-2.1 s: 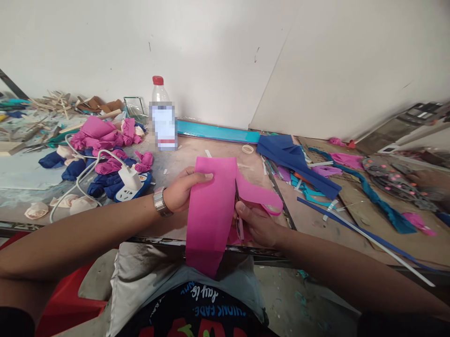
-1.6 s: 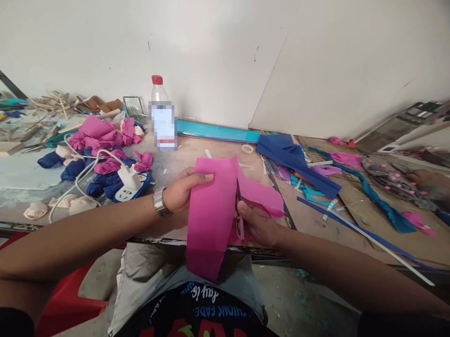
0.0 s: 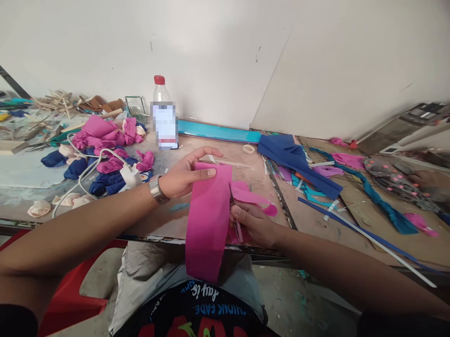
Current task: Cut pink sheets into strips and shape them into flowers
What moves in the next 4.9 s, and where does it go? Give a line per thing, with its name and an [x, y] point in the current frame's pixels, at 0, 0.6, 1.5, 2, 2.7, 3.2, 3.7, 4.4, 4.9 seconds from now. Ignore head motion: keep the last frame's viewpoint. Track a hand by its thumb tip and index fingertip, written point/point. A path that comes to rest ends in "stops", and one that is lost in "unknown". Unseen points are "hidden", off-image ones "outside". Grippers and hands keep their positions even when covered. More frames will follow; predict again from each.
pink-handled scissors: [234, 213] [233, 214] [229, 216] [225, 214] stops
left hand: [219, 171]/[221, 157] [219, 191]/[229, 169] [215, 191]/[234, 172] [208, 194]/[230, 188] [214, 195]/[236, 174] stops
right hand: [231, 208]/[229, 221] [229, 210]/[226, 223] [222, 211]/[208, 216] [218, 212]/[210, 220] [225, 208]/[208, 211] [223, 210]/[205, 210] [223, 208]/[205, 212] [223, 210]/[205, 214] [223, 211]/[208, 220]

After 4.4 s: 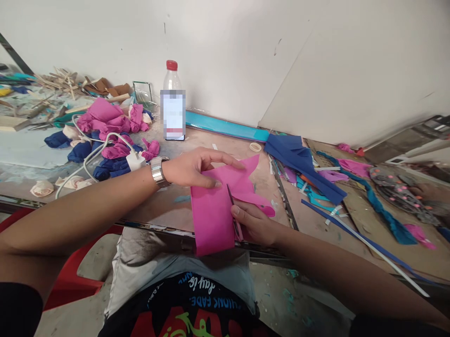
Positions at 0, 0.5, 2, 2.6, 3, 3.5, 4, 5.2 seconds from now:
wide pink sheet: [213, 211] [211, 210] [209, 211] [209, 211] [209, 214] [208, 215] [208, 217] [207, 221]
left hand: [221, 189]/[247, 169] [219, 187]/[244, 169] [218, 188]/[243, 168] [218, 190]/[244, 170] [220, 196]/[247, 177] [220, 197]/[247, 178] [219, 199]/[248, 179] [220, 204]/[252, 185]

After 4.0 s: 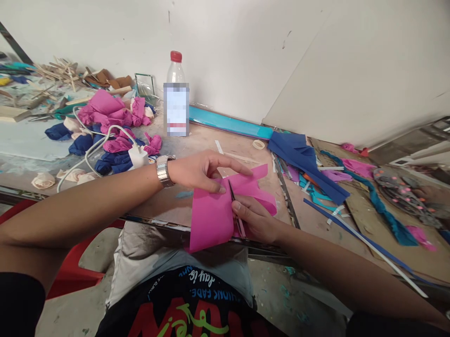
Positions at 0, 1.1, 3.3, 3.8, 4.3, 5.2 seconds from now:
pink-handled scissors: [236, 206] [235, 204] hidden [223, 128] [231, 135] [231, 135]
wide pink sheet: [212, 213] [211, 218] hidden [236, 122] stops
long pink strip: hidden [257, 190] [247, 157] [241, 162] [235, 167] [221, 148]
left hand: [223, 196]/[253, 176] [224, 201]/[257, 182] [217, 179]/[229, 170] [219, 167]/[222, 172] [225, 148]/[223, 135] [168, 93]/[178, 94]
right hand: [231, 201]/[228, 216] [231, 200]/[218, 210] unknown

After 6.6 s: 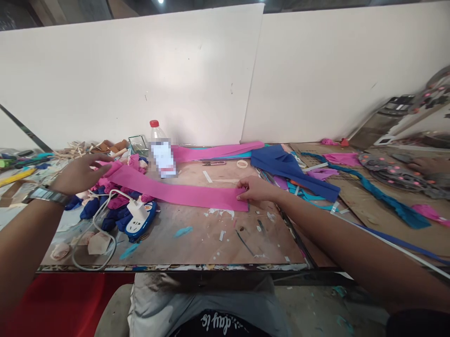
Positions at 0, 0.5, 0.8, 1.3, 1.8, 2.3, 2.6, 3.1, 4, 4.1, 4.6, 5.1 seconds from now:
long pink strip: [176, 193] [181, 195] [180, 195] [180, 208] [175, 208] stops
left hand: [117, 164]/[116, 163] [235, 225]/[232, 204] [237, 226]/[234, 203] [250, 233]/[232, 213] [240, 229]/[232, 213] [239, 229]/[239, 209] [242, 233]/[241, 207] [244, 236]/[241, 207] [242, 229]/[232, 202] stops
right hand: [238, 198]/[238, 193] [238, 198]/[237, 196] [236, 196]/[238, 195] [233, 198]/[234, 198] [235, 200]/[235, 200] [235, 198]/[236, 198] [234, 200]/[235, 200] [231, 203]/[233, 204] stops

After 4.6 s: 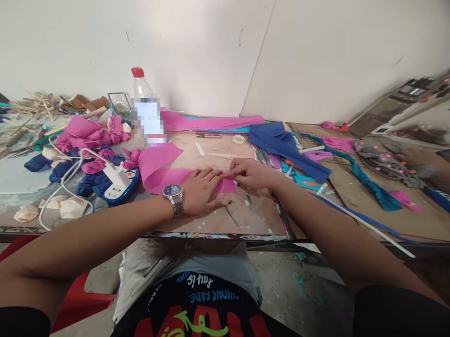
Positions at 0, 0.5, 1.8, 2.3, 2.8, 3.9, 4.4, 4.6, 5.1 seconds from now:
right hand: [234, 176]/[223, 179] [233, 177]/[222, 179] [234, 175]/[221, 178] [235, 177]/[222, 181] [237, 177]/[224, 181] [241, 176]/[234, 182] [242, 172]/[234, 176] [239, 173]/[231, 174] [227, 174]/[227, 172]

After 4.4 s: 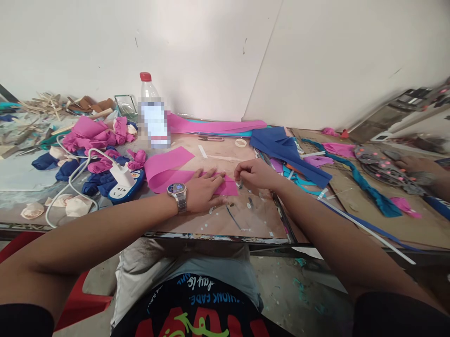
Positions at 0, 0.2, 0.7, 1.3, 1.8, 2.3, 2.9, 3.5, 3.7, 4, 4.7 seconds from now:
right hand: [244, 175]/[236, 179] [242, 176]/[233, 178] [229, 177]/[229, 175] [227, 179]/[230, 181] [227, 178]/[230, 180] [230, 176]/[229, 178] [230, 176]/[225, 176] [229, 177]/[223, 178] stops

